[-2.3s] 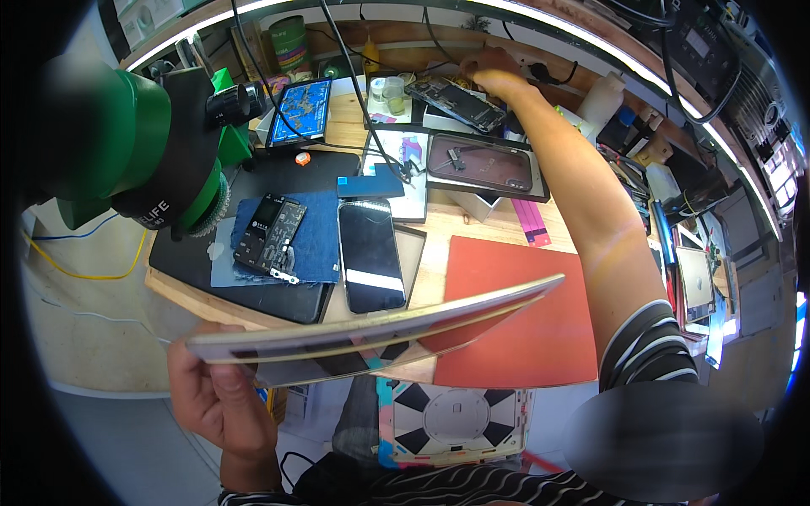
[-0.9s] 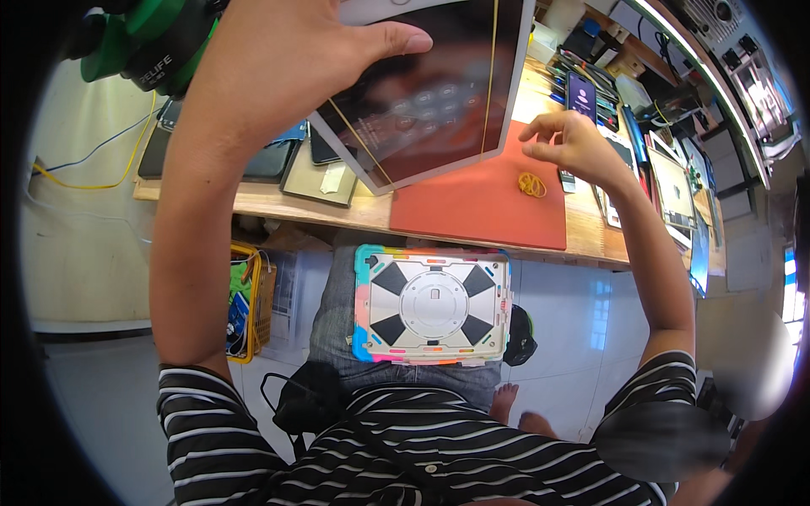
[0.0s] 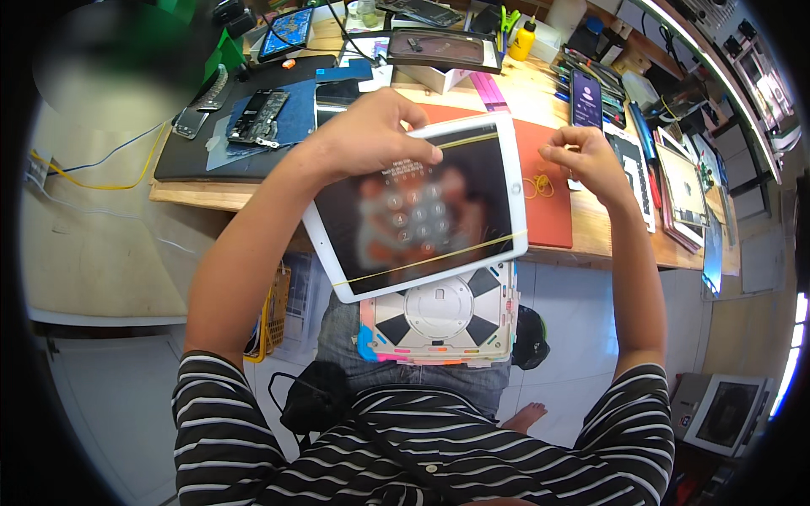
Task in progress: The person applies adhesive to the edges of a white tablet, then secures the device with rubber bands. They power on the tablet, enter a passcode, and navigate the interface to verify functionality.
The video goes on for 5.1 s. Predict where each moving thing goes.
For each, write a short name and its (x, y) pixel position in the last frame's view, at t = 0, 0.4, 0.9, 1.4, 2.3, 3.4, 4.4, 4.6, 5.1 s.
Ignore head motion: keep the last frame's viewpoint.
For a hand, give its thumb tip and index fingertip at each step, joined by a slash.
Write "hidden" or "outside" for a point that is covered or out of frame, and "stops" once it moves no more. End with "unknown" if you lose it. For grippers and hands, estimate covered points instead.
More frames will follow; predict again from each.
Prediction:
white tablet: (418, 209) (440, 218) (443, 228) (443, 228) (443, 228) (443, 228) (443, 228) (443, 227) (442, 240)
yellow rubber band: hidden (519, 137) (503, 141) (506, 138) (486, 140) (490, 144) (515, 124) (514, 139) (525, 136)
left hand: (431, 157)/(421, 152) (471, 176)/(443, 166) (491, 148)/(469, 138) (482, 148)/(470, 150) (482, 139)/(471, 140) (485, 140)/(473, 144) (503, 169)/(489, 155) (504, 185)/(493, 157) (495, 165)/(487, 149)
right hand: (546, 150)/(548, 156) (520, 138)/(521, 139) (507, 135)/(506, 132) (525, 131)/(524, 128) (493, 145)/(489, 140) (494, 151)/(487, 139) (534, 111)/(511, 100) (525, 128)/(502, 119) (606, 134)/(537, 136)

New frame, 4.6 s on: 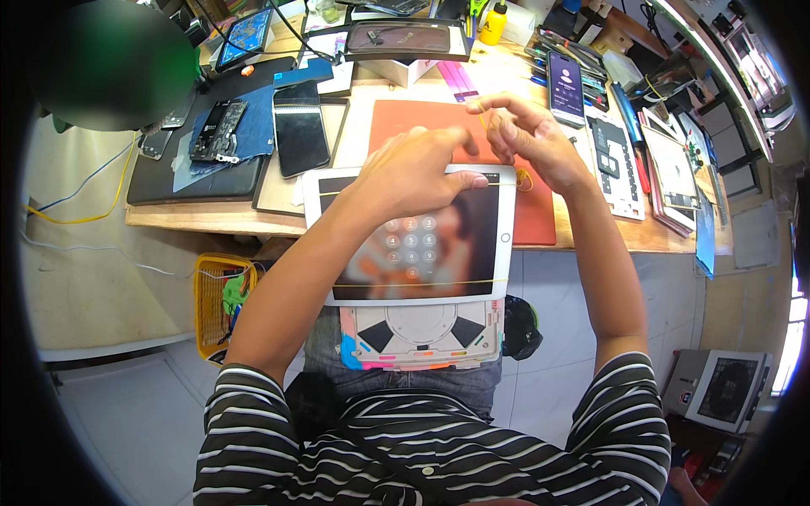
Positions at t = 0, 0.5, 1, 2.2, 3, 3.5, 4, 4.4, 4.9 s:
white tablet: (411, 237) (404, 259) (366, 188) (411, 174) (451, 261) (440, 259) (443, 266) (448, 260) (454, 194)
bunch of yellow rubber bands: (523, 180) (523, 180) (523, 180) hidden (513, 171) (526, 144) (531, 141) (537, 139) (544, 136)
yellow rubber band: (487, 130) (498, 128) (422, 120) hidden hidden hidden hidden hidden hidden
yellow rubber band: hidden hidden hidden hidden (499, 179) (499, 179) (499, 179) (501, 183) (547, 110)
left hand: (479, 181)/(466, 151) (466, 163)/(457, 144) (309, 75)/(314, 72) (284, 92)/(230, 43) (434, 275)/(448, 261) (435, 280)/(457, 257) (434, 287)/(451, 275) (448, 266)/(470, 249) (531, 165)/(521, 80)
right hand: (498, 119)/(473, 110) (589, 123)/(511, 127) (538, 211)/(518, 188) (527, 167)/(531, 150) (519, 190)/(520, 176) (533, 147)/(537, 148) (529, 151)/(530, 143) (506, 181)/(508, 174) (556, 116)/(558, 113)

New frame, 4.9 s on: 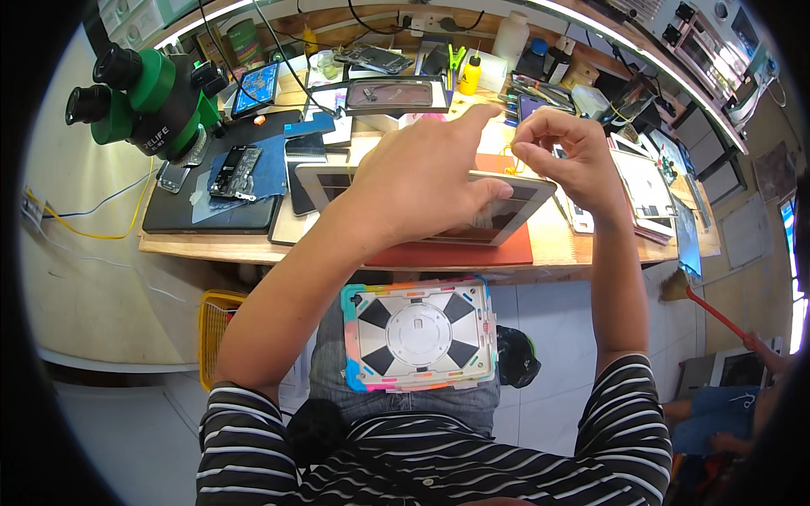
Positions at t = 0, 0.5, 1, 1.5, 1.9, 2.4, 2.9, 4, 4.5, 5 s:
white tablet: (430, 206) (430, 206) (422, 192) (428, 130) (284, 160) (217, 229) (244, 229) (525, 246) (494, 232) (476, 210)
bunch of yellow rubber bands: (511, 170) (511, 170) (511, 170) (511, 170) (508, 177) (448, 82) hidden hidden hidden hidden
yellow rubber band: hidden hidden hidden (387, 208) (328, 244) (274, 309) (289, 300) (491, 314) (468, 293) (463, 276)
yellow rubber band: (510, 148) (495, 155) (529, 156) (452, 105) (279, 144) (196, 223) (244, 242) (544, 212) (507, 193) (478, 168)
left hand: (497, 192)/(487, 126) (501, 184)/(483, 154) (472, 164)/(469, 144) (364, 78)/(360, 69) (192, 165)/(200, 156) (140, 259)/(149, 231) (159, 257)/(169, 229) (326, 410)/(327, 407) (309, 431)/(313, 425) (285, 484)/(298, 491)
right hand: (519, 152)/(521, 149) (511, 159)/(506, 144) (573, 168)/(552, 141) (536, 173)/(537, 155) (511, 177)/(514, 160) (446, 74)/(450, 71) (396, 25)/(406, 26) (551, 293)/(549, 277) (520, 268)/(520, 256) (512, 244)/(512, 228)

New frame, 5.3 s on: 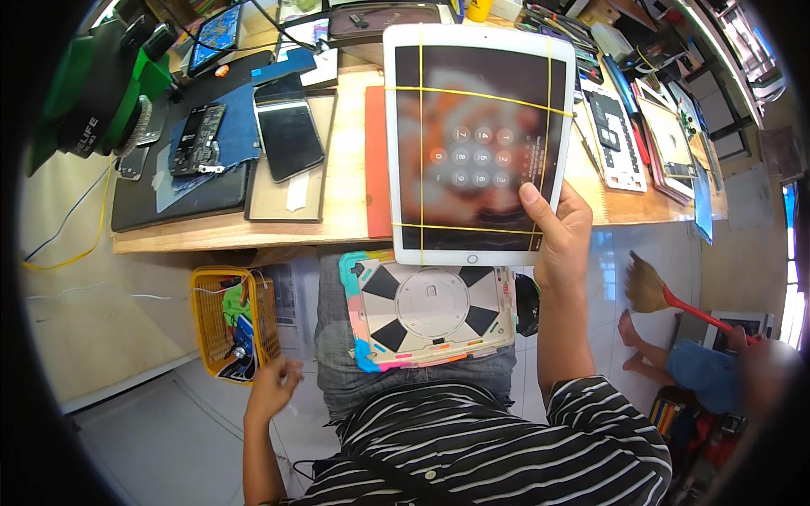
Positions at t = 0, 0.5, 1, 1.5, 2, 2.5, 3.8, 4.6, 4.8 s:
white tablet: (476, 147) (485, 190) (439, 191) (374, 180) (410, 251) (407, 217) (412, 217) (438, 184) (446, 160)
yellow rubber band: (466, 228) (472, 281) (433, 283) (440, 261) (496, 245) (504, 210) (502, 209) (526, 181) (526, 147)
yellow rubber band: (483, 96) (490, 142) (443, 128) (356, 129) (358, 261) (352, 225) (352, 225) (383, 188) (402, 171)
left hand: (301, 380)/(302, 373) (391, 184)/(389, 154) (351, 178)/(377, 163) (296, 229)/(307, 193) (297, 221)/(271, 181) (289, 224)/(256, 173) (290, 217)/(260, 167) (325, 171)/(307, 129) (332, 137)/(342, 115)
right hand: (526, 191)/(522, 172) (532, 235)/(526, 216) (517, 247)/(506, 219) (457, 283)/(445, 253) (536, 230)/(515, 210) (544, 212)/(528, 177) (541, 214)/(527, 185) (557, 178)/(544, 149) (551, 134)/(540, 115)

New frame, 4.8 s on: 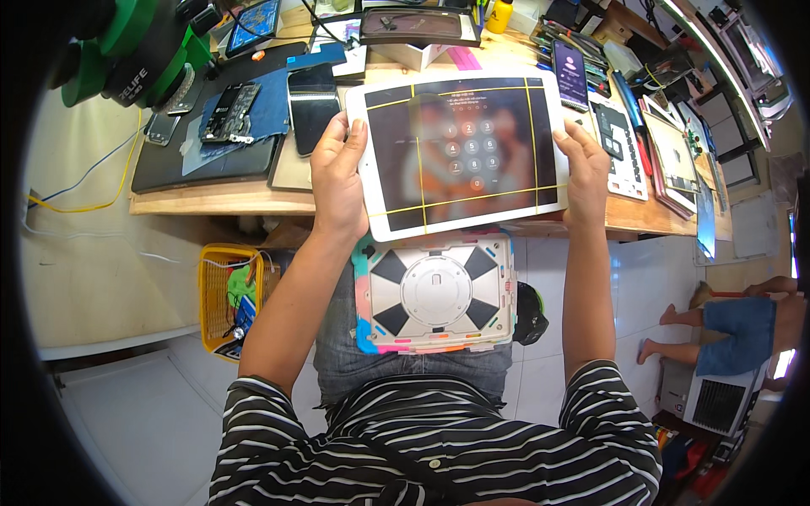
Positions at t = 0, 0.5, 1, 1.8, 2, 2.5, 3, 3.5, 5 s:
white tablet: (459, 152) (492, 243) (483, 269) (475, 270) (476, 270) (476, 269) (486, 222) (456, 121) (455, 83)
yellow rubber band: (533, 145) (566, 203) (550, 242) (540, 248) (542, 246) (542, 246) hidden hidden (522, 72)
yellow rubber band: (419, 158) (444, 243) (437, 269) (432, 272) (433, 271) (434, 271) (447, 218) (417, 123) (412, 82)
left hand: (360, 120)/(370, 104) (409, 278)/(398, 222) (398, 297)/(399, 271) (405, 307)/(400, 281) (407, 307)/(402, 280) (408, 304)/(400, 280) (387, 227)/(387, 203) (365, 78)/(376, 72) (346, 21)/(367, 37)
right hand: (557, 137)/(548, 121) (647, 258)/(596, 151) (631, 326)/(587, 212) (625, 318)/(564, 242) (627, 316)/(564, 245) (628, 314)/(566, 245) (639, 241)/(627, 166) (501, 153)/(491, 111) (480, 139)/(489, 90)

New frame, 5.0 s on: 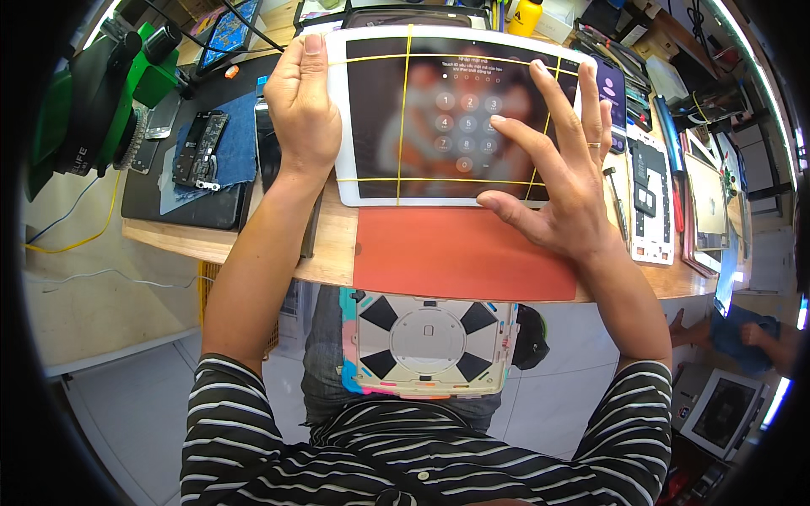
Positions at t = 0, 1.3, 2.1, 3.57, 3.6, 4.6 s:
yellow rubber band: (549, 108) (555, 90) (546, 130) (545, 138) (545, 138) (551, 101)
left hand: (312, 36)/(344, 53) (318, 36)/(347, 52) (310, 56)/(341, 44) (331, 57)/(355, 43) (332, 57)/(355, 43) (337, 52)/(356, 43)
right hand: (484, 196)/(502, 132) (472, 185)/(478, 119) (602, 105)/(590, 70) (596, 95)/(594, 94) (597, 95)/(595, 95) (533, 141)/(540, 120)

